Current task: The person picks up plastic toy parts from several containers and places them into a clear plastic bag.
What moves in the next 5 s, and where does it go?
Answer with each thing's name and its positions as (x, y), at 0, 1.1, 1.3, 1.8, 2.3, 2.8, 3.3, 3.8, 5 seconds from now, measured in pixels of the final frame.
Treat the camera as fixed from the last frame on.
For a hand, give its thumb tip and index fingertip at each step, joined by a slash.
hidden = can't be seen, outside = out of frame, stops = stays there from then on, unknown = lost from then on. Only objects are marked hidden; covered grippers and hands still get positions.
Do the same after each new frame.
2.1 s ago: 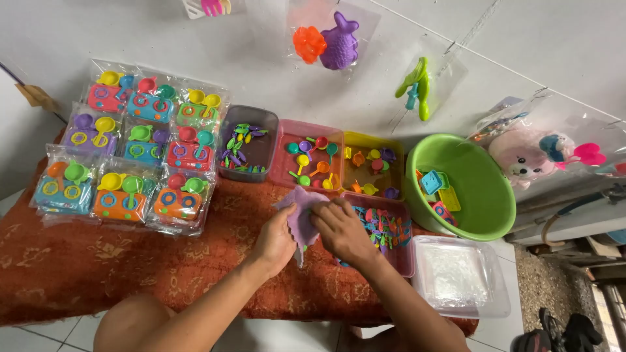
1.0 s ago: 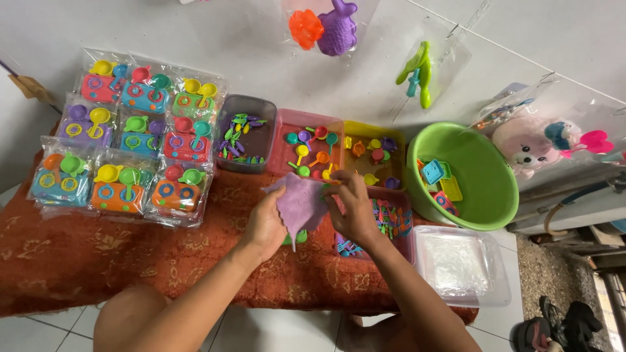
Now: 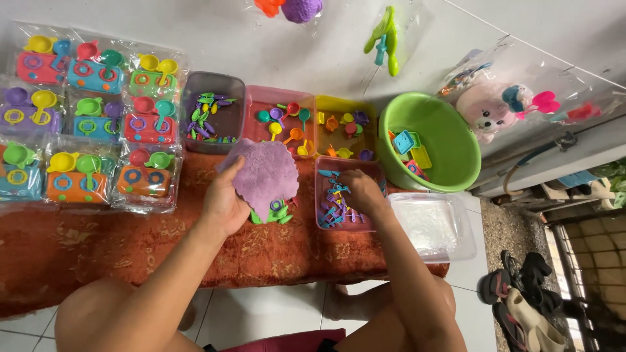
purple cloth: (264, 173) (277, 215) (278, 207) (281, 202) (262, 183) (270, 187) (268, 186) (264, 186) (280, 192)
blue toy cutlery: hidden (275, 213) (270, 203) (275, 187) (268, 182) (262, 184) (277, 201) (279, 211) (282, 217)
left hand: (243, 155)/(251, 154) (267, 196)/(272, 197) (260, 191)/(264, 193) (277, 179)/(282, 203) (258, 182)/(254, 209) (256, 176)/(258, 183) (281, 192)/(278, 189) (281, 190)/(275, 185) (284, 198)/(283, 185)
right hand: (342, 193)/(338, 183) (290, 224)/(288, 204) (319, 204)/(303, 193) (293, 190)/(295, 182) (270, 209)/(283, 189) (309, 182)/(307, 188) (291, 194)/(296, 187) (284, 196)/(289, 190) (289, 196)/(288, 191)

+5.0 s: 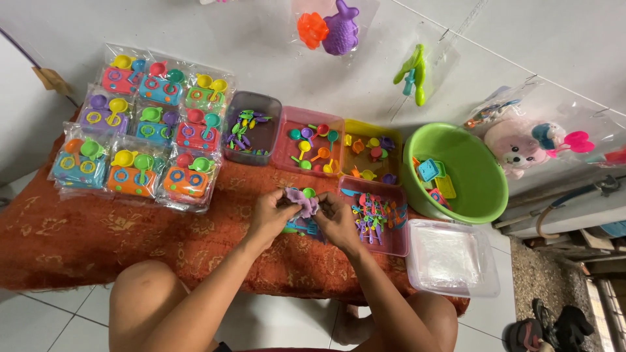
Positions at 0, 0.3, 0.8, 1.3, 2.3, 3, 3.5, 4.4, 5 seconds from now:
blue toy cutlery: (302, 225) (299, 226) (303, 222) (299, 205) (307, 203) (307, 205) (306, 191) (307, 188) (309, 186)
left hand: (306, 207)/(306, 195) (304, 205)/(305, 197) (305, 205)/(307, 195) (291, 188)/(290, 185) (300, 207)/(301, 196) (302, 204)/(300, 197) (297, 193)/(296, 185) (309, 194)/(301, 203) (276, 177)/(281, 192)
right hand: (310, 207)/(310, 202) (312, 206)/(311, 207) (315, 201)/(313, 209) (315, 204)/(315, 196) (307, 204)/(312, 207) (317, 196)/(318, 203) (305, 202)/(310, 201) (317, 194)/(326, 197) (328, 191)/(328, 195)

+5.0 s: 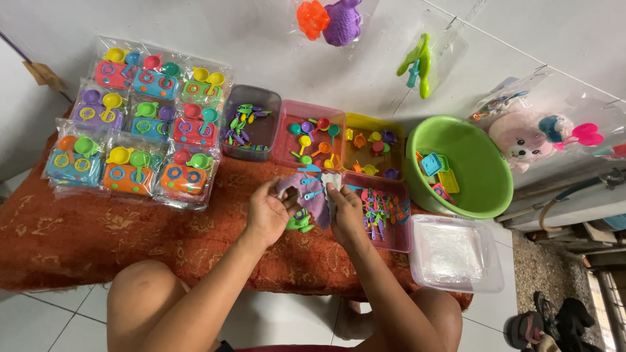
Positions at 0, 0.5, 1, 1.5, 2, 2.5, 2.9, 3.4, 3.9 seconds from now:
purple cloth: (307, 198) (303, 196) (315, 198) (314, 198) (311, 198) (312, 197) (304, 196) (295, 200) (254, 189)
blue toy cutlery: (310, 182) (313, 183) (316, 176) (310, 176) (308, 175) (301, 175) (302, 182) (317, 194) (303, 208)
left hand: (276, 174)/(281, 188) (281, 192)/(279, 191) (314, 197)/(307, 189) (308, 193)/(305, 191) (313, 196)/(309, 189) (306, 189)/(306, 186) (300, 178)/(299, 188) (310, 191)/(300, 197) (237, 165)/(244, 171)
right hand: (330, 186)/(329, 191) (331, 185)/(326, 187) (321, 191)/(332, 195) (322, 186)/(322, 196) (317, 187)/(317, 195) (312, 193)/(320, 198) (322, 190)/(320, 200) (323, 188)/(323, 184) (310, 207)/(312, 202)

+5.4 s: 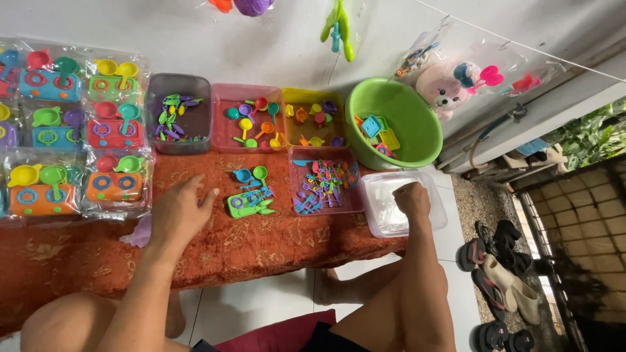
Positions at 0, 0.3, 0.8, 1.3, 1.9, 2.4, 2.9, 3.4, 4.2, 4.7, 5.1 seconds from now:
green toy stove: (246, 203) (246, 203) (246, 203) (246, 203) (246, 203) (246, 203) (246, 203) (237, 203) (268, 156) (257, 176) (269, 154)
clear plastic bag: (393, 207) (393, 203) (296, 208) (235, 179) (255, 202) (260, 204) (242, 193) (225, 200) (242, 205) (240, 201) (240, 211)
left hand: (216, 192)/(203, 178) (230, 195)/(217, 172) (298, 227)/(294, 179) (223, 164)/(224, 158) (244, 175)/(239, 176) (264, 182)/(249, 164) (226, 164)/(230, 162) (223, 167)/(225, 168) (244, 174)/(245, 177) stops
right hand: (400, 195)/(397, 196) (399, 179)/(398, 180) (290, 184)/(289, 187) (265, 179)/(271, 171) (261, 185)/(270, 164) (256, 196)/(254, 168) (278, 164)/(254, 174) (247, 212)/(242, 197) (277, 154)/(282, 148) (255, 174)/(261, 162) (281, 149)/(285, 141)

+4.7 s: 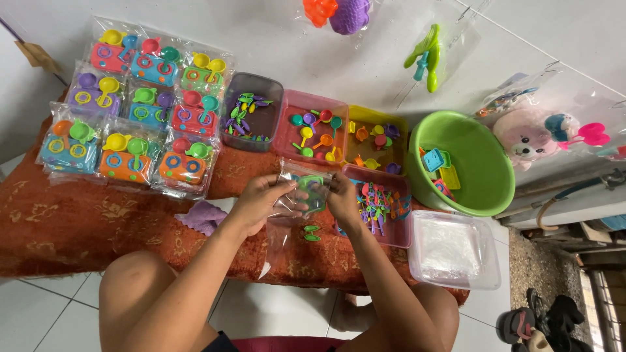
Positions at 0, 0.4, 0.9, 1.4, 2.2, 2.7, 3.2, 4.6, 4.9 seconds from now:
green toy stove: (313, 193) (332, 175) (344, 184) (340, 193) (341, 202) (340, 205) (337, 205) (342, 199) (342, 200)
clear plastic bag: (291, 213) (288, 223) (294, 242) (303, 242) (312, 239) stops
left hand: (297, 183)/(298, 187) (299, 186)/(299, 190) (321, 209)/(321, 208) (321, 206)/(324, 202) (325, 216)/(325, 199) (322, 219)/(323, 208) (325, 221)/(326, 205) (326, 210)/(328, 206) (326, 212)/(326, 206)
right hand: (309, 187)/(316, 177) (340, 170)/(346, 161) (353, 177)/(360, 166) (342, 186)/(346, 171) (335, 192)/(338, 177) (333, 197)/(335, 184) (327, 198)/(331, 183) (337, 187)/(342, 177) (336, 188)/(342, 178)

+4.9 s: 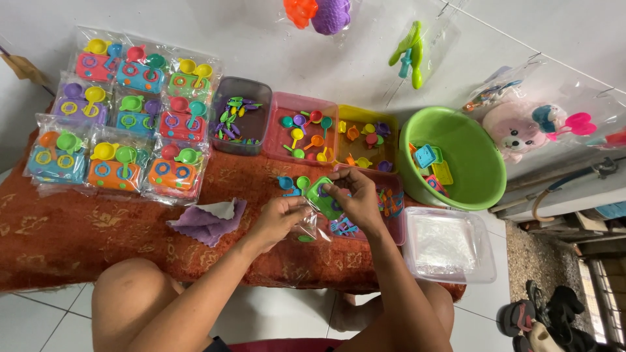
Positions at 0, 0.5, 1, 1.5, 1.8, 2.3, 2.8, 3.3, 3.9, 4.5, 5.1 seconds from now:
green toy stove: (326, 198) (327, 198) (326, 199) (323, 203) (332, 191) (321, 205) (330, 218) (339, 183) (332, 197) (328, 205) (323, 207)
clear plastic bag: (302, 240) (302, 240) (303, 241) (302, 242) (302, 238) (307, 235) (308, 227) (303, 242) (300, 244) stops
left hand: (315, 211)/(316, 206) (313, 211)/(320, 204) (316, 216)/(319, 206) (317, 217)/(321, 206) (312, 213)/(316, 205) (304, 186)/(322, 177) (303, 195)/(308, 187) (317, 217)/(318, 211) (315, 213)/(316, 212) (319, 214)/(317, 213) (320, 214)/(320, 209)
right hand: (323, 187)/(329, 177) (323, 189)/(328, 179) (321, 190)/(326, 180) (318, 194)/(322, 183) (330, 181)/(337, 171) (298, 212)/(309, 198) (330, 199)/(334, 202) (345, 178)/(349, 167) (338, 187)/(339, 168) (329, 196)/(326, 183) (320, 203)/(321, 192)

